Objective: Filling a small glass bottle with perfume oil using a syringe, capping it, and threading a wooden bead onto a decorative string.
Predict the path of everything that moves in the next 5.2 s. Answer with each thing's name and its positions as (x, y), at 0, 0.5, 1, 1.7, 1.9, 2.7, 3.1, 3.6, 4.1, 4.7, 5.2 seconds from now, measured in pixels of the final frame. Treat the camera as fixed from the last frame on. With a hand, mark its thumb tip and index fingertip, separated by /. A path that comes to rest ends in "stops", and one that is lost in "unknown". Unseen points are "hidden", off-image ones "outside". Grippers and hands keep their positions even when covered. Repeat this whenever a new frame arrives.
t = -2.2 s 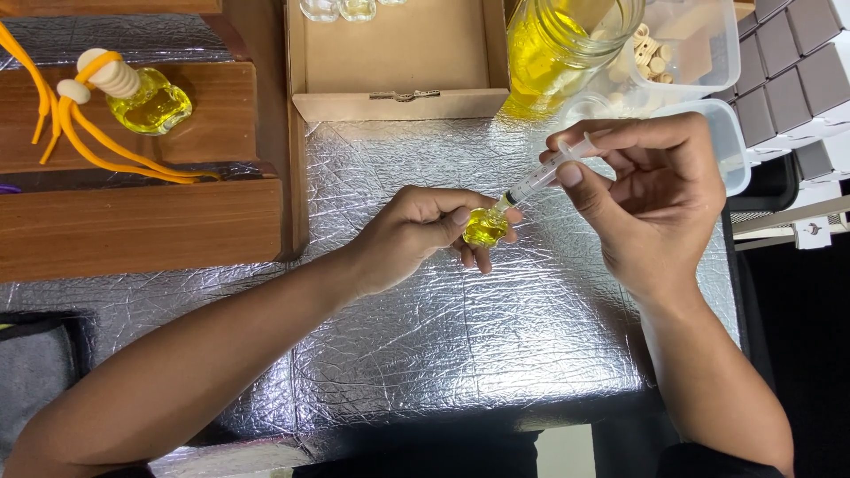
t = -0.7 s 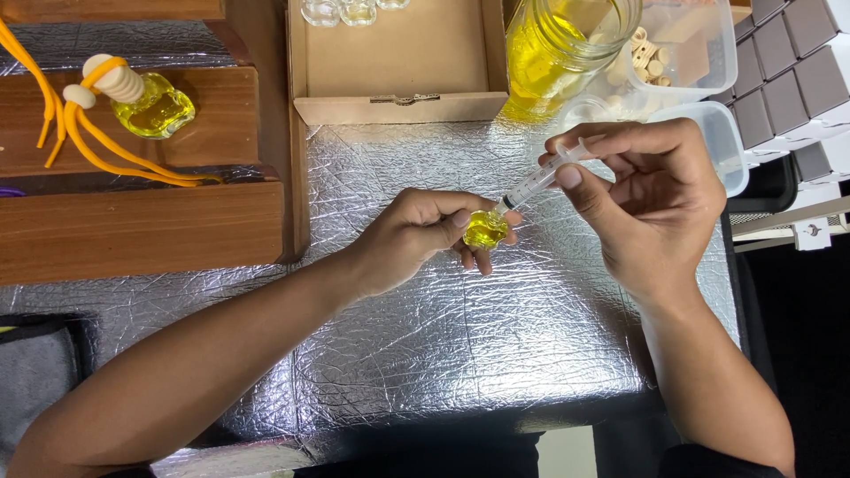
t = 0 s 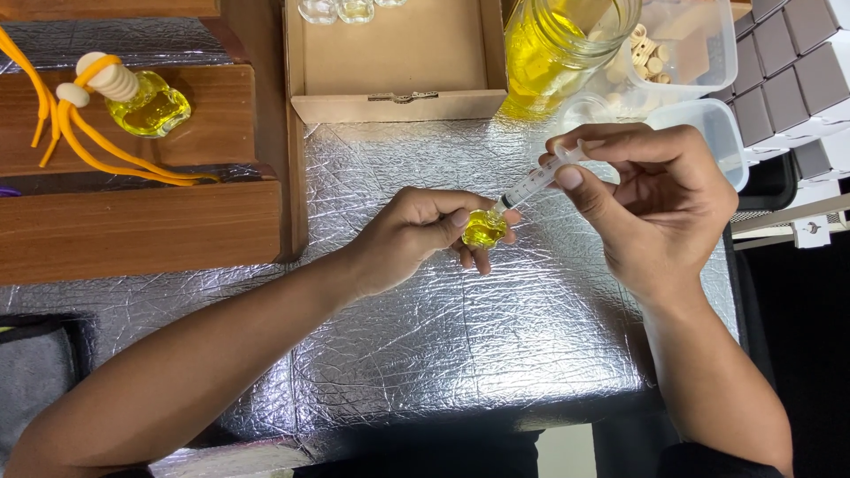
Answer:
clear plastic syringe: (541, 175) (540, 176) (540, 175) (736, 89) (701, 163) hidden hidden hidden hidden hidden hidden
tiny clear plastic stopper: hidden hidden hidden hidden hidden hidden hidden hidden hidden (531, 118) (504, 197)
left hand: (473, 220)/(513, 216) (473, 220)/(513, 215) (474, 220)/(512, 215) (471, 217)/(501, 207) (472, 216)/(504, 206) (471, 218)/(501, 210) (473, 222)/(500, 215) (471, 222)/(499, 215) (470, 223)/(497, 213) (467, 216)/(496, 207) (469, 214)/(502, 202)
right hand: (561, 175)/(601, 155) (563, 173)/(599, 156) (564, 172)/(603, 156) (761, 73)/(799, 68) (713, 123)/(747, 109) (619, 118)/(621, 107) (588, 109)/(587, 99) (587, 123)/(590, 154) (541, 132)/(546, 151) (537, 130)/(534, 121) (514, 203)/(505, 192)

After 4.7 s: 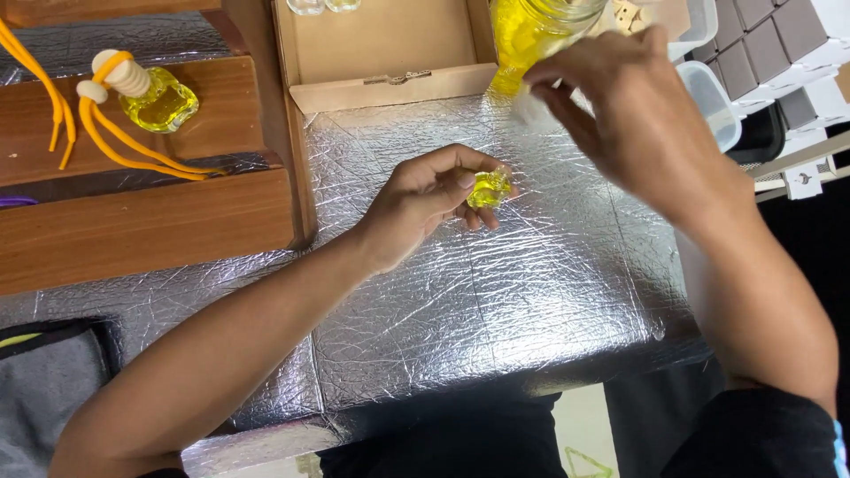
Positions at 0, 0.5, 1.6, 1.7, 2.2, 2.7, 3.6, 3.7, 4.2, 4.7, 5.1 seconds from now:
small glass perfume bottle: (489, 189) (490, 188) (482, 178) (482, 179) (488, 183) (484, 188) (482, 177) (482, 175) (484, 183) (484, 179) (510, 165)
tiny clear plastic stopper: (527, 85) (508, 162) (489, 154) (490, 155) (494, 159) (489, 164) (486, 151) (487, 148) (487, 157) (487, 155) (524, 136)
left hand: (473, 187)/(500, 175) (475, 184)/(505, 171) (470, 177)/(496, 164) (470, 177)/(494, 164) (469, 183)/(500, 169) (468, 191)/(490, 175) (469, 178)/(497, 163) (467, 178)/(495, 160) (467, 185)/(489, 167) (466, 182)/(491, 164) (485, 192)/(497, 198)
right hand: (534, 96)/(530, 87) (518, 168)/(509, 157) (489, 210)/(491, 146) (484, 215)/(494, 143) (481, 215)/(499, 149) (479, 218)/(492, 155) (473, 207)/(489, 141) (475, 205)/(488, 139) (475, 207)/(489, 148) (478, 205)/(489, 146) (498, 188)/(527, 121)

